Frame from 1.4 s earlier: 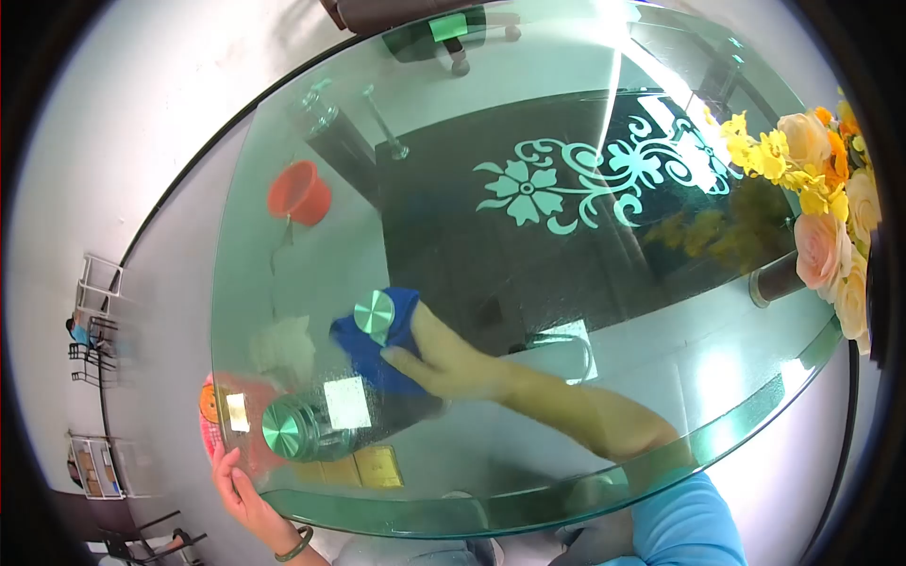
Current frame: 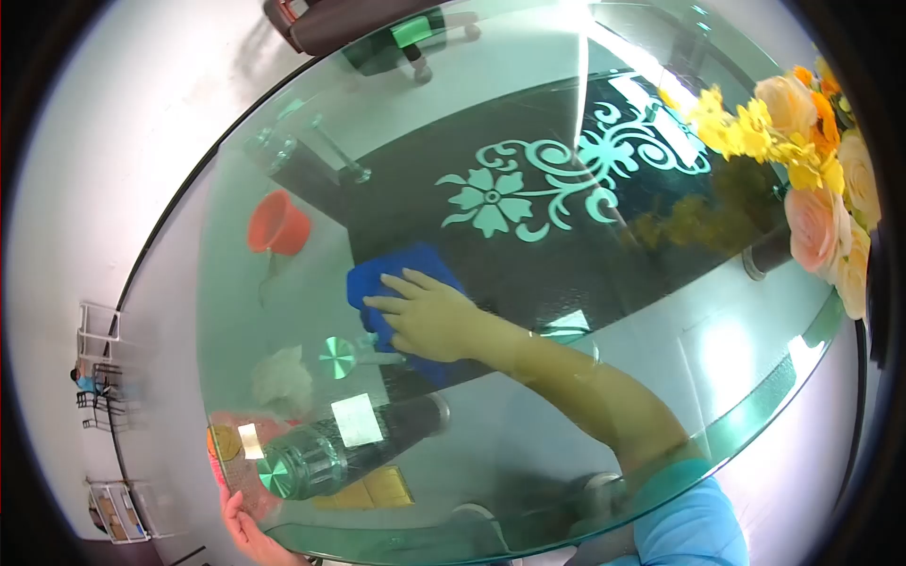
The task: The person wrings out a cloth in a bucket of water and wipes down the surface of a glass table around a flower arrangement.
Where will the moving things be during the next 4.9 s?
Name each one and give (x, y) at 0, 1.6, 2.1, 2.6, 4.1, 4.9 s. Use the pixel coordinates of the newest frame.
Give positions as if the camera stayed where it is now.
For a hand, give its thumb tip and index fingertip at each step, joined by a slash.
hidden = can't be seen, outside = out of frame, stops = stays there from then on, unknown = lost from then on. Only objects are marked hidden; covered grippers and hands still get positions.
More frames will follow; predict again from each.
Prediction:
blue cleaning cloth: (402, 300) hidden hidden (733, 200) (418, 248) (669, 167)

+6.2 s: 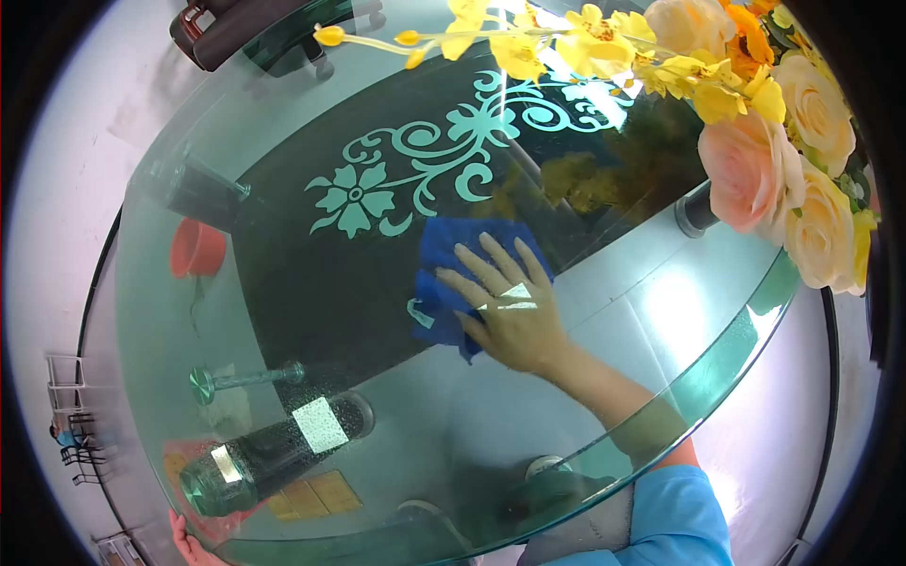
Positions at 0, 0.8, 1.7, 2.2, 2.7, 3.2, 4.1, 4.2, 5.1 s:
blue cleaning cloth: (467, 276) (451, 339) (378, 386) (426, 343) (327, 384) (348, 347) (326, 219) (283, 275) (600, 145)
right hand: (479, 307)/(459, 268) (469, 298)/(463, 302) (371, 358)/(369, 365) (407, 357)/(410, 284) (363, 417)/(318, 406) (388, 386)/(350, 363) (323, 266)/(325, 203) (280, 321)/(279, 263) (597, 175)/(599, 142)

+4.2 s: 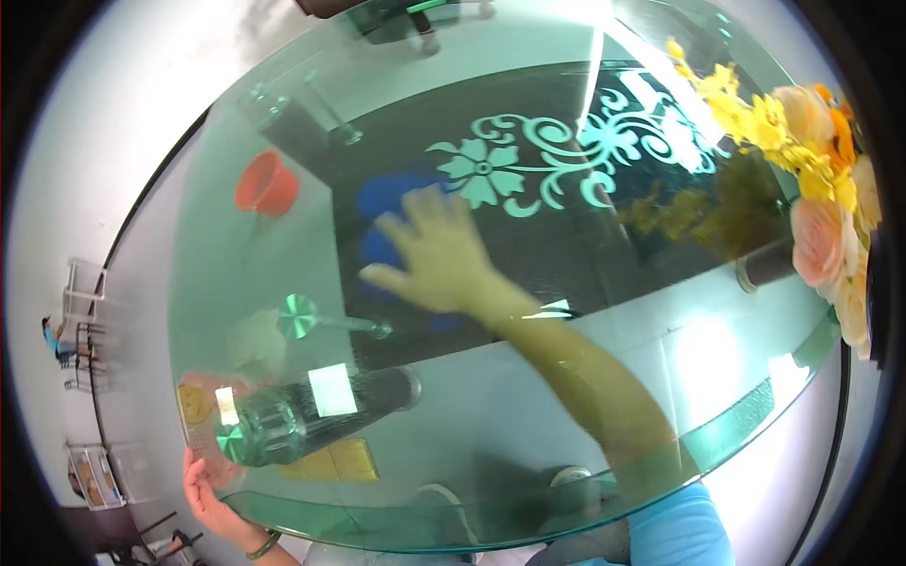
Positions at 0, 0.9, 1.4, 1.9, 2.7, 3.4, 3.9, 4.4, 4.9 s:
blue cleaning cloth: (396, 226) (702, 187) (615, 246) (639, 215) (455, 306) hidden hidden (810, 370) (849, 338)
right hand: (381, 272)/(393, 213) (694, 213)/(701, 184) (631, 279)/(631, 232) (643, 244)/(649, 199) (475, 353)/(449, 333) unknown

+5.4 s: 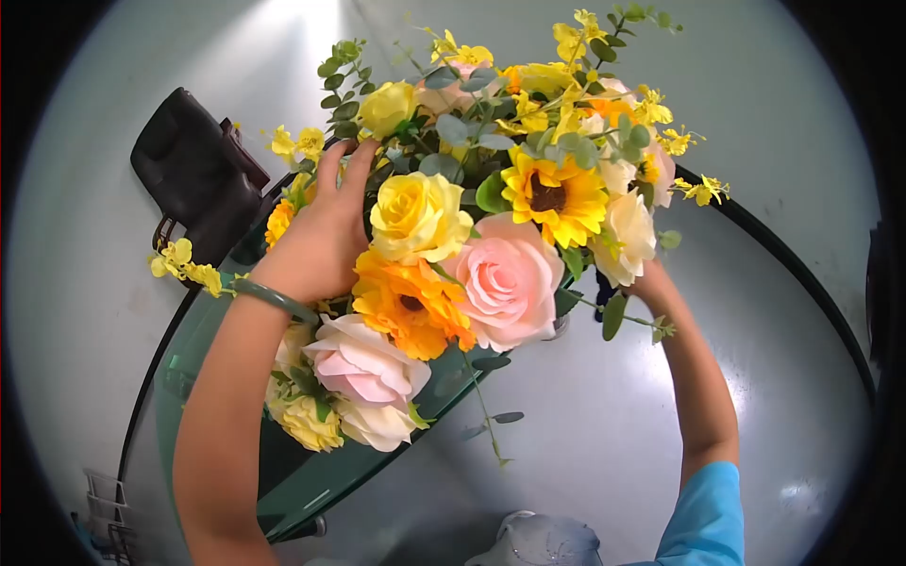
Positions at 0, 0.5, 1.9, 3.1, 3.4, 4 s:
blue cleaning cloth: (606, 293) (645, 265) (623, 369) (701, 238) (698, 231) hidden
left hand: (351, 236)/(375, 146) (341, 208)/(346, 156) (620, 471)/(617, 444) (622, 456)/(614, 424) (624, 454)/(610, 424) unknown
right hand: (593, 250)/(597, 218) (586, 246)/(570, 213) (670, 413)/(633, 366) (716, 256)/(695, 222) (708, 245)/(692, 216) unknown

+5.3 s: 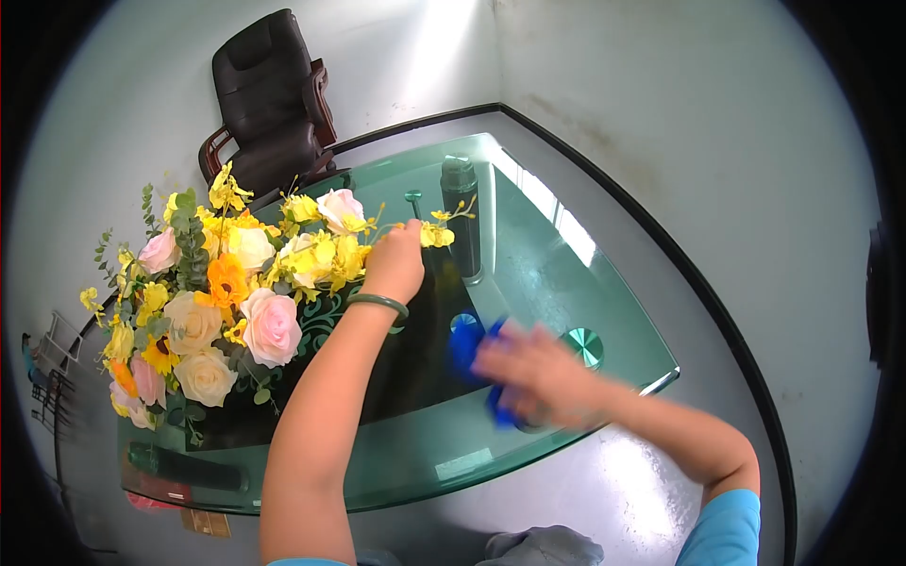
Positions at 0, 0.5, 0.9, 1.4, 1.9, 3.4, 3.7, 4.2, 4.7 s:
blue cleaning cloth: (484, 365) (488, 258) (551, 350) (296, 413) hidden hidden (430, 275) (337, 243) (434, 250)
yellow and pink flower arrangement: (226, 297) (226, 297) (226, 297) (226, 297) (218, 300) (198, 375) stops
left hand: (416, 250)/(413, 233) (386, 476)/(395, 446) (333, 514)/(332, 483) (253, 510)/(239, 490) (151, 325)/(123, 271) unknown
right hand: (516, 399)/(491, 360) (491, 284)/(493, 253) (555, 369)/(552, 334) (296, 406)/(287, 374) (270, 358)/(267, 334) unknown

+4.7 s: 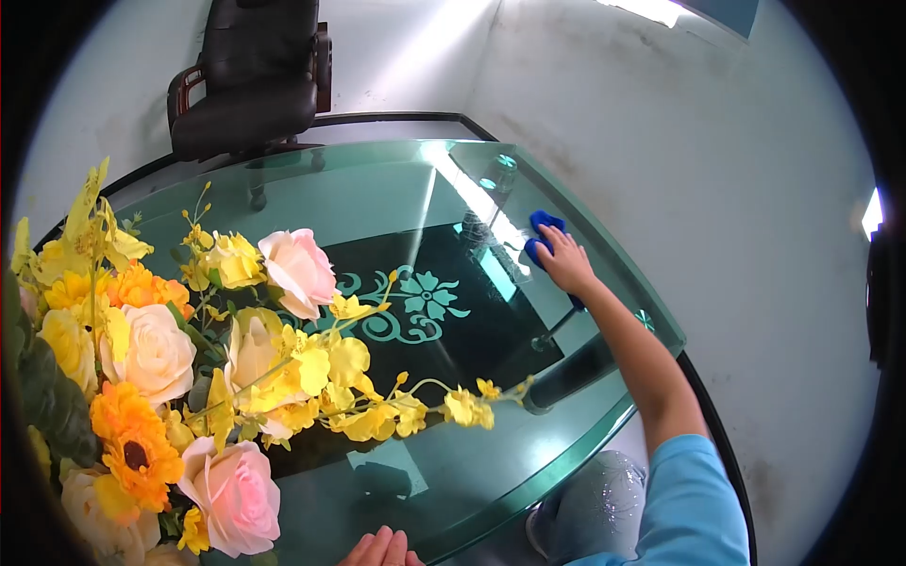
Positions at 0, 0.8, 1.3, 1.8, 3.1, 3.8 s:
blue cleaning cloth: (544, 238) (524, 250) (639, 294) hidden (668, 378) (592, 393)
right hand: (530, 255)/(530, 231) (530, 271)/(525, 246) (635, 305)/(635, 287) unknown

